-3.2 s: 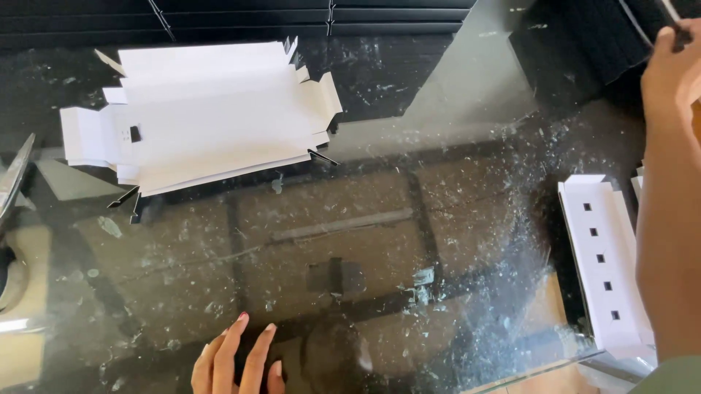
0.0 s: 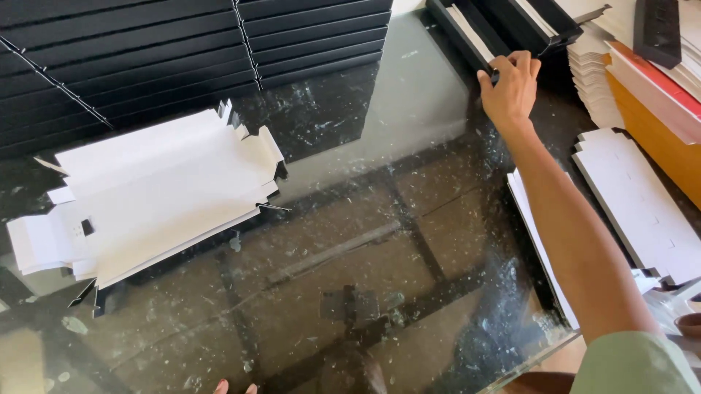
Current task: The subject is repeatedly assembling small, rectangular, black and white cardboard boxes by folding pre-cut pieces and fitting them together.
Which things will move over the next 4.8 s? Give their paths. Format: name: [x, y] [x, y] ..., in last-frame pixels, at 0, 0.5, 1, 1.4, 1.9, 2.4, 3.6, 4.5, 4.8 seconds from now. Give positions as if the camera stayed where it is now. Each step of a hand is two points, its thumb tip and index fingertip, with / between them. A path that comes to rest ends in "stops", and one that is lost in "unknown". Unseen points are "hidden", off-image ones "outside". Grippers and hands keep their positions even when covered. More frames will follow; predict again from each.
black and white cardboard box: [469, 35] [471, 34] [461, 80] [461, 80] [461, 80] [461, 80] hidden hidden hidden
black and white foldable cardboard box: [159, 197] [159, 197] [159, 197] [168, 192] [146, 132] [285, 333] [329, 392] outside outside
right hand: [482, 72]/[492, 65] [485, 66]/[497, 61] [510, 52]/[531, 21] [262, 207]/[247, 190] [235, 141]/[217, 146] outside outside/[293, 307] outside/[292, 359] outside/[293, 357]

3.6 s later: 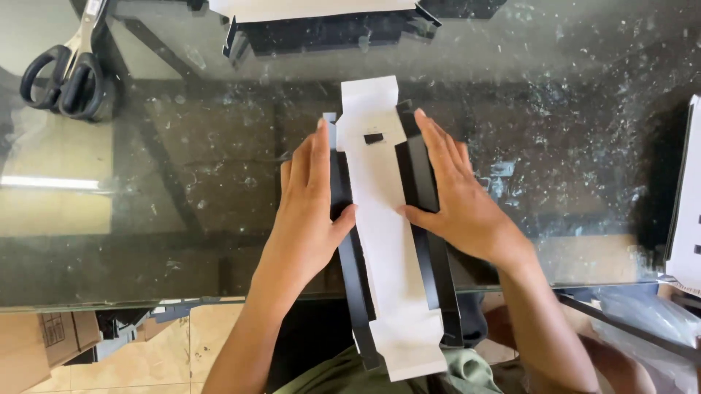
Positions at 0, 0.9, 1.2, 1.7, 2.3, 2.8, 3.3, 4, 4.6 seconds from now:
black and white foldable cardboard box: [386, 230] [383, 267] [383, 267] [381, 269] [334, 281] [307, 262] [308, 244] [306, 232] [303, 230]
left hand: [355, 206]/[322, 124] [360, 225]/[374, 160] [363, 224]/[374, 162] [354, 227]/[367, 164] [344, 200]/[363, 166] [360, 212]/[398, 190] [365, 277]/[373, 265] [357, 289]/[352, 244] [380, 287]/[376, 259]
right hand: [398, 211]/[421, 113] [393, 217]/[402, 161] [394, 219]/[403, 160] [428, 179]/[432, 131] [421, 204]/[406, 183] [444, 250]/[416, 231] [435, 254]/[405, 249] [436, 261]/[407, 257] [429, 254]/[397, 249]

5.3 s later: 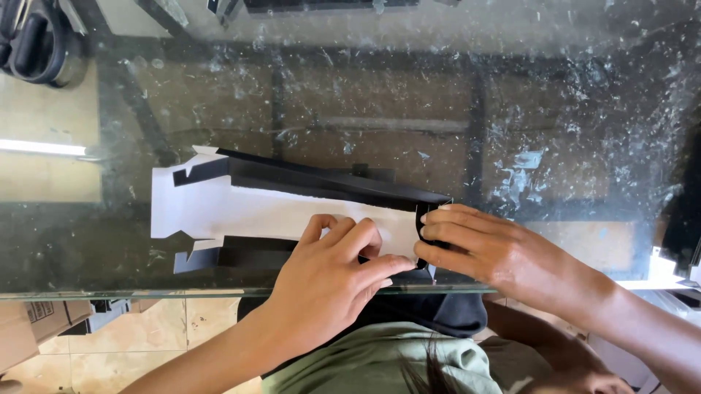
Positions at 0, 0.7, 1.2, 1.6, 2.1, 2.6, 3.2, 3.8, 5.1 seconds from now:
black and white foldable cardboard box: [301, 214] [302, 209] [447, 150] [479, 169] [490, 166] [496, 167] [492, 166] [432, 230] [410, 283]
left hand: [387, 273]/[407, 262] [390, 264]/[395, 258] [393, 285]/[409, 266] [384, 269]/[407, 260] [392, 268]/[390, 247] [396, 253]/[395, 254] [392, 272]/[394, 251] [435, 368]/[416, 345] [385, 214]/[391, 204]
right hand: [444, 257]/[418, 252] [447, 248]/[419, 232] [414, 324]/[448, 262] [455, 250]/[463, 193] [423, 275]/[438, 199] [416, 272]/[420, 229] [420, 262]/[418, 247] [466, 198]/[519, 142] [430, 247]/[429, 202]

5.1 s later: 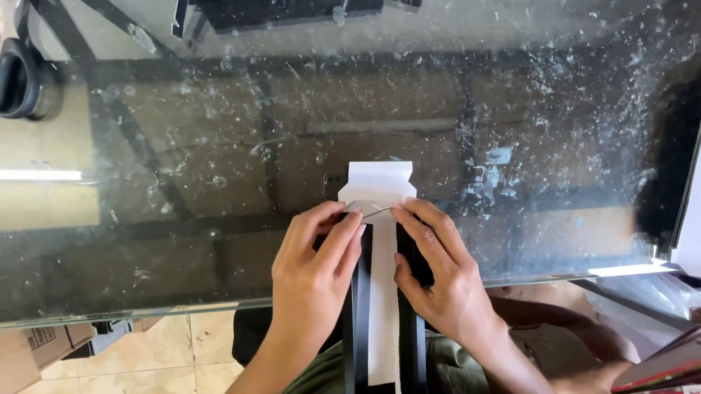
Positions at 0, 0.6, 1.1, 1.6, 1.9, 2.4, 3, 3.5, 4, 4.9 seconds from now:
black and white foldable cardboard box: [382, 290] [381, 290] [380, 296] [344, 302] [335, 304] [328, 307] [304, 276] [295, 245] [295, 250] [302, 242]
left hand: [355, 224]/[358, 214] [342, 220]/[363, 218] [343, 221]/[360, 221] [352, 215]/[359, 215] [352, 243]/[354, 214] [343, 232]/[355, 204] [347, 224]/[372, 201] [373, 273]/[367, 248] [316, 292]/[281, 256] [280, 286]/[246, 240]
right hand: [403, 252]/[396, 209] [397, 251]/[396, 212] [410, 223]/[412, 191] [404, 233]/[395, 210] [401, 234]/[394, 218] [400, 277]/[404, 245] [414, 285]/[392, 254] [395, 299]/[386, 274] [392, 300]/[386, 272] [405, 286]/[380, 271]

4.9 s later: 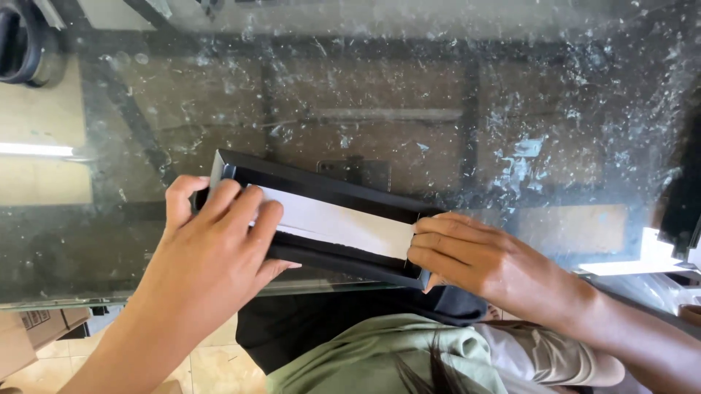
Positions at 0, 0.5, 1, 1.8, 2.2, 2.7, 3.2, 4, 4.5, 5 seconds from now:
black and white foldable cardboard box: [323, 222] [321, 221] [322, 221] [471, 209] [471, 212] [464, 200] [469, 200] [544, 123] outside outside
left hand: [297, 267]/[264, 217] [390, 285]/[378, 257] [389, 282]/[398, 261] [395, 300]/[395, 263] [393, 289]/[402, 244] [379, 269]/[384, 272] [377, 268]/[383, 267] [352, 205]/[350, 157] [350, 193]/[351, 163] [350, 194]/[350, 162]
right hand: [431, 270]/[406, 254] [430, 264]/[410, 257] [429, 264]/[417, 257] [512, 254]/[532, 194] [481, 254]/[498, 197] [414, 284]/[414, 256] [411, 275]/[413, 265] [563, 232]/[578, 203] outside outside

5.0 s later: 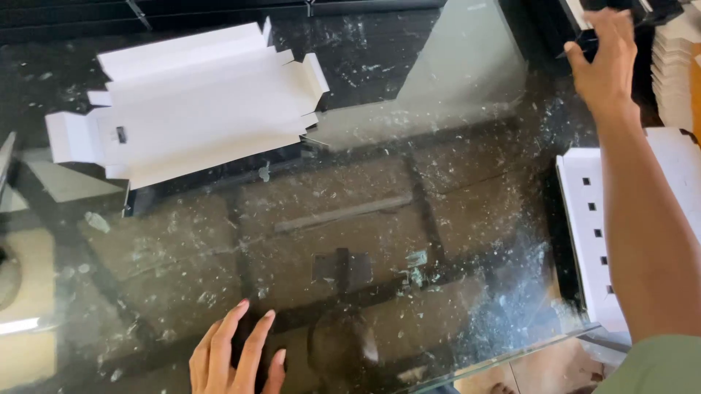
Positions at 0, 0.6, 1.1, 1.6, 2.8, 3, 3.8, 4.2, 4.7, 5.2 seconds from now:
black and white foldable cardboard box: [584, 19] [550, 46] hidden hidden hidden hidden hidden hidden hidden hidden
black and white foldable cardboard box: [197, 107] [227, 144] [304, 379] [314, 377] [304, 370] [305, 371] [306, 374] [305, 378] [305, 381] [291, 389]
left hand: [275, 344]/[270, 315] [245, 363]/[223, 323] [201, 380]/[205, 337] [223, 385]/[226, 365] [267, 340]/[256, 283] [272, 340]/[257, 285] [267, 340]/[276, 285] [263, 344]/[276, 287] [268, 340]/[276, 291] [275, 331]/[268, 296]
right hand: [571, 34]/[587, 14] [289, 223]/[268, 221] [375, 354]/[378, 298] [384, 364]/[371, 325] [315, 340]/[307, 280] [318, 339]/[307, 280] [320, 322]/[309, 273] [322, 297]/[325, 266] [309, 288]/[306, 283] [319, 306]/[311, 297]

